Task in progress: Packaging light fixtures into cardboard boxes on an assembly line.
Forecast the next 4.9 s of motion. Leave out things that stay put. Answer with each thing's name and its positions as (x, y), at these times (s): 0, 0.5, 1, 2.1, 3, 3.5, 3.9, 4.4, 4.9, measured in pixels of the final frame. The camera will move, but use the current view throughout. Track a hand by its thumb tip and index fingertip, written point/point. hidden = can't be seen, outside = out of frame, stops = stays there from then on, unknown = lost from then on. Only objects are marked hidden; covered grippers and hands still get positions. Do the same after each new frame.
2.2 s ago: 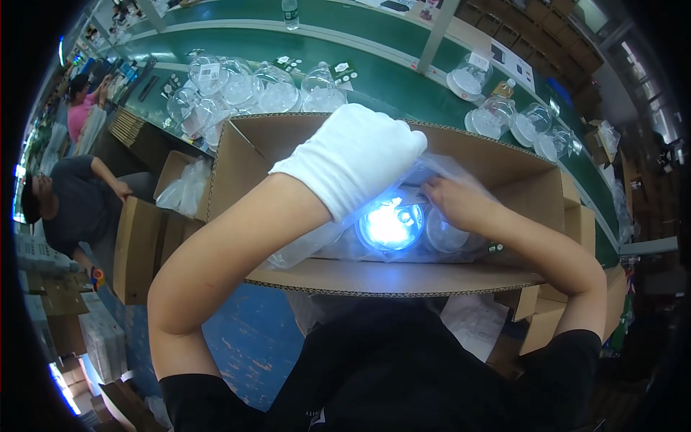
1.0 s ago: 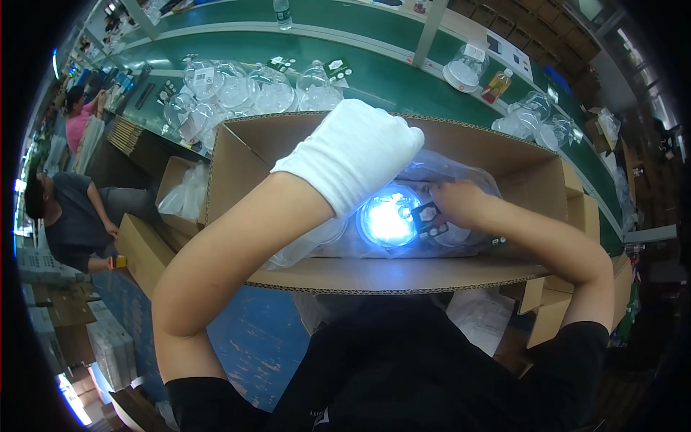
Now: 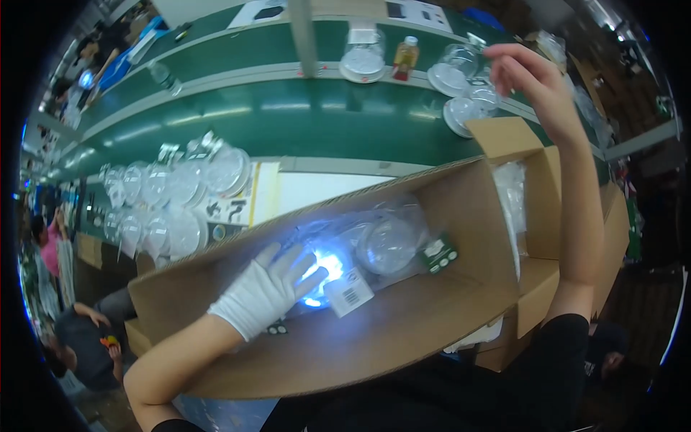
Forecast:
clear plastic liner bag: (340, 254) (335, 263) (320, 269) (306, 270) (319, 274) (315, 276) (310, 282) (309, 284) (317, 282)
glowing clear dome light with tag: (320, 274) (332, 260) (315, 263) (307, 273) (320, 276) stops
clear dome light with white base: (471, 111) (486, 113) (426, 84) (267, 174) stops
left hand: (291, 303)/(316, 268) (328, 309)/(341, 286) (345, 302)/(350, 291) (343, 286)/(333, 279) (289, 288)/(287, 282) (271, 265)/(272, 260) (271, 263)/(271, 258) (271, 266)/(272, 261) (279, 283)/(279, 277)
right hand: (503, 77)/(485, 70) (501, 99)/(502, 92) (443, 71)/(437, 64) (339, 305)/(325, 291) (398, 266)/(377, 242) (322, 311)/(302, 312) (321, 318)/(313, 312) (360, 307)/(359, 299) (360, 330)/(342, 328)

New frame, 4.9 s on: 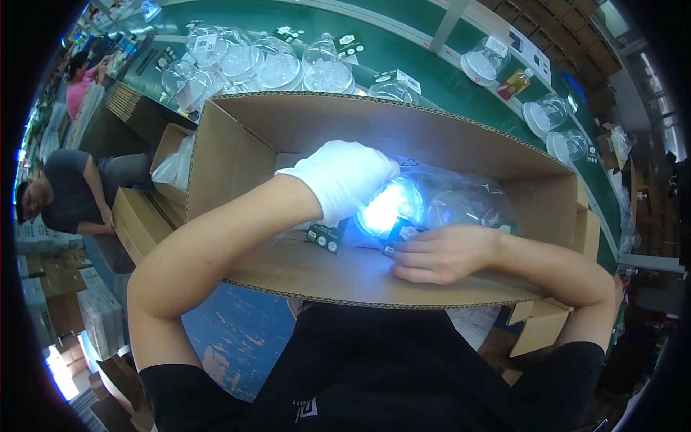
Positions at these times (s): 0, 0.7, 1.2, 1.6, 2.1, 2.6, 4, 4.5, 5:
long printed cardboard box: (383, 202) (383, 202) (383, 202) (383, 202) (383, 202) (390, 190) hidden hidden outside
clear plastic liner bag: (408, 203) (411, 213) (402, 219) (392, 214) (389, 211) (389, 211) hidden hidden hidden
left hand: (378, 184)/(377, 179) (338, 244)/(330, 237) (314, 222)/(347, 159) (284, 216)/(310, 157) (276, 231)/(296, 187) (220, 301)/(175, 248) (278, 255)/(280, 244) (362, 210)/(364, 207) (398, 226)/(397, 222)
right hand: (421, 270)/(407, 260) (501, 253)/(500, 247) (496, 254)/(489, 193) (497, 239)/(486, 202) (491, 288)/(497, 255) (421, 301)/(449, 281) unknown

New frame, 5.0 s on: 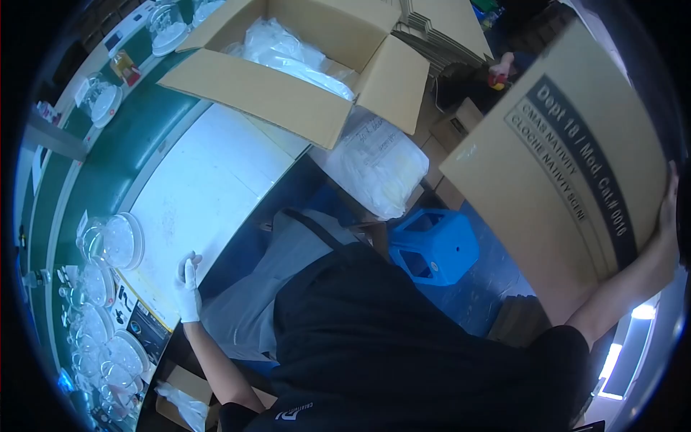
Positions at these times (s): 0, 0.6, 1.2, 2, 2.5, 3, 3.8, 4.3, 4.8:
long printed cardboard box: (567, 173) (472, 174) (433, 155) (430, 145) stops
clear dome light with white base: (113, 241) (113, 241) (113, 241) (127, 229) (137, 217) (173, 201) (178, 232) (181, 209) (181, 202)
left hand: (187, 260)/(191, 252) (201, 282)/(203, 275) (174, 279)/(170, 272) (91, 224)/(84, 227) (125, 240)/(127, 224) (132, 211)/(146, 173) (145, 253)/(142, 236) (153, 199)/(131, 188) (192, 230)/(182, 222)
right hand: (665, 168)/(659, 179) (513, 177)/(520, 183) (472, 184)/(479, 183) (391, 195)/(392, 188) (261, 215)/(257, 211) (161, 161)/(154, 175) (200, 236)/(168, 189) (203, 226)/(179, 173) (205, 221)/(180, 174)

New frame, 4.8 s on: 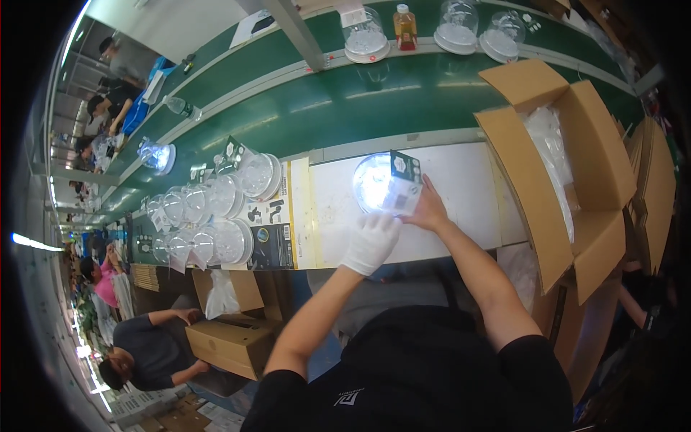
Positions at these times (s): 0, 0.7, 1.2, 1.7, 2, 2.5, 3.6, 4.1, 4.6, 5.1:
clear dome light with white base: (384, 186) (386, 191) (379, 189) (380, 187) (386, 187) (381, 188) (311, 268) (305, 302) (308, 290) (338, 214)
left hand: (395, 234)/(394, 223) (405, 227)/(411, 209) (373, 207)/(353, 143) (345, 182)/(352, 159) (357, 171)/(352, 165) (365, 215)/(345, 213) (273, 260)/(280, 247) (252, 278)/(255, 269) (253, 269)/(263, 256) (272, 209)/(277, 214)

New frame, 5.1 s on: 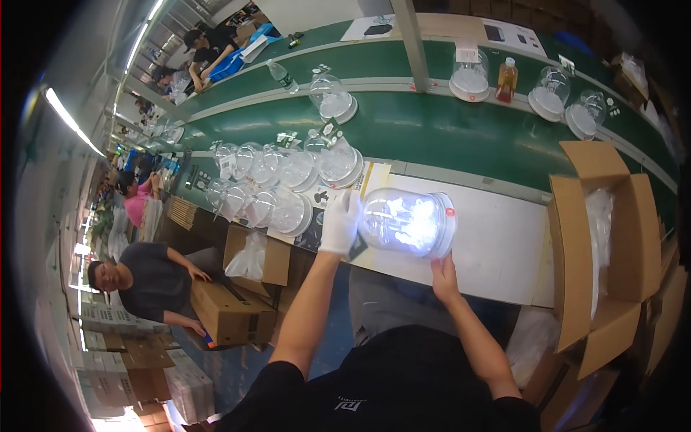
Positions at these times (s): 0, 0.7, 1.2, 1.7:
clear dome light with white base: (408, 222) (384, 177) stops
left hand: (354, 194)/(355, 201) (376, 147)/(365, 151) (370, 174)/(354, 161) (364, 111)/(358, 97)
right hand: (431, 257)/(436, 237) (438, 247)/(450, 227) (438, 247)/(448, 229) (439, 249)/(449, 233)

